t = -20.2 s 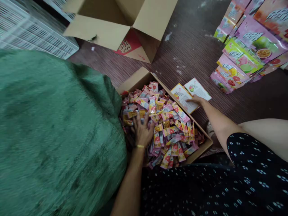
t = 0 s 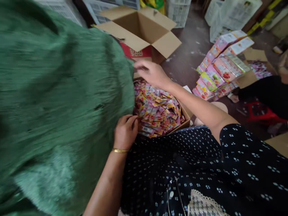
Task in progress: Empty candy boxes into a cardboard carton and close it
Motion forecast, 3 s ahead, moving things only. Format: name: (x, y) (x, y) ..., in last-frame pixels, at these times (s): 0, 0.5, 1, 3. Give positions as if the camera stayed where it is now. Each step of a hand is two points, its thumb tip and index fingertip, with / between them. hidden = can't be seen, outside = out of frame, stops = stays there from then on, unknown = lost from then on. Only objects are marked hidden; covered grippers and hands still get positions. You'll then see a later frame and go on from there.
left hand: (138, 120)/(139, 116) (159, 121)/(158, 108) (153, 121)/(151, 112) (150, 105)/(148, 97)
right hand: (137, 92)/(133, 81) (167, 115)/(163, 100) (159, 116)/(152, 105) (186, 94)/(188, 92)

